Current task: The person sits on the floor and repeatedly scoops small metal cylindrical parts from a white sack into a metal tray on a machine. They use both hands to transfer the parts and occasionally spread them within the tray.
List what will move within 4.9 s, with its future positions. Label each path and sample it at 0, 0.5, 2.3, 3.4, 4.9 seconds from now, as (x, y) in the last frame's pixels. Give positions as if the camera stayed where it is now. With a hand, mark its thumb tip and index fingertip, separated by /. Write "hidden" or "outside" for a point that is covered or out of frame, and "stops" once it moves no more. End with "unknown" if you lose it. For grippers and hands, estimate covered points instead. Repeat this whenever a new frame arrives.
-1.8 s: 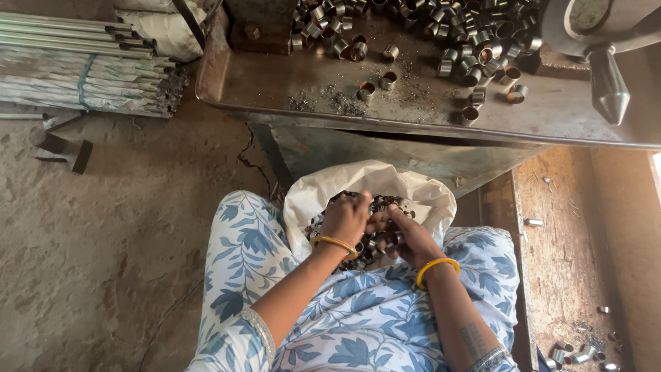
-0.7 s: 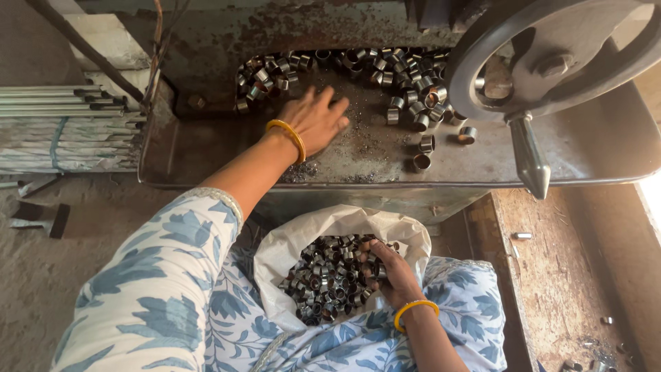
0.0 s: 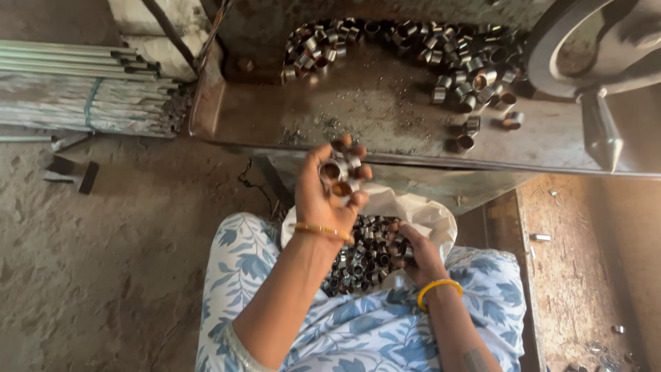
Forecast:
handful of metal rings: (342, 174) (335, 223) (359, 125) hidden hidden
handful of metal rings: (401, 248) (418, 252) hidden hidden hidden
pile of metal rings: (470, 67) (470, 67) (470, 67) (465, 71) (406, 116)
left hand: (323, 144)/(341, 138) (326, 194)/(345, 204) (373, 127)/(365, 104) (384, 98)/(371, 105) (369, 103)/(357, 102)
right hand: (401, 223)/(393, 228) (419, 236)/(414, 228) outside (466, 38)/(480, 48) (464, 40)/(474, 11)

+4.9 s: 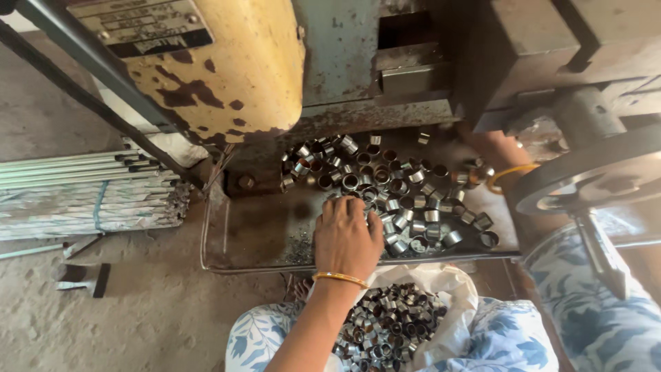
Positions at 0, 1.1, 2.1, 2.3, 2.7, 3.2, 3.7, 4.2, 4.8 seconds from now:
pile of metal rings: (408, 196) (414, 205) (400, 188) (413, 198) (414, 229) stops
handful of metal rings: hidden hidden hidden hidden hidden (312, 209) (391, 338) outside (387, 339)
handful of metal rings: hidden hidden hidden hidden hidden (508, 310) outside outside outside
left hand: (373, 213)/(360, 210) (337, 128)/(324, 122) (373, 181)/(359, 159) (377, 199)/(369, 169) (366, 209)/(352, 179) (290, 200)/(299, 196) (370, 330)/(379, 302) (403, 371)/(409, 338) (399, 341)/(392, 319)
right hand: (451, 114)/(455, 88) (409, 147)/(402, 129) (419, 159)/(432, 143) (463, 138)/(468, 141) (555, 165)/(533, 162) (528, 276)/(492, 283) (496, 361)/(465, 358) outside (475, 363)/(456, 367)

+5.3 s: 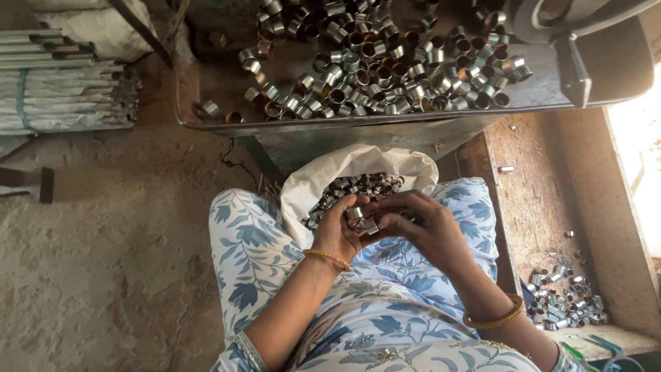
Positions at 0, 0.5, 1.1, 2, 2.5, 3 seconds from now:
handful of metal rings: hidden hidden hidden (241, 92) (364, 181) (369, 214)
handful of metal rings: hidden hidden hidden hidden (421, 183) (403, 189)
left hand: (350, 195)/(365, 201) (355, 199)/(373, 203) (331, 146)/(332, 134) (246, 89)/(234, 61) (347, 181)/(357, 154) (356, 191)/(372, 188)
right hand: (384, 219)/(382, 200) (390, 206)/(385, 193) (542, 98)/(569, 90) (516, 72)/(514, 63) (440, 174)/(422, 173) (416, 185)/(403, 184)

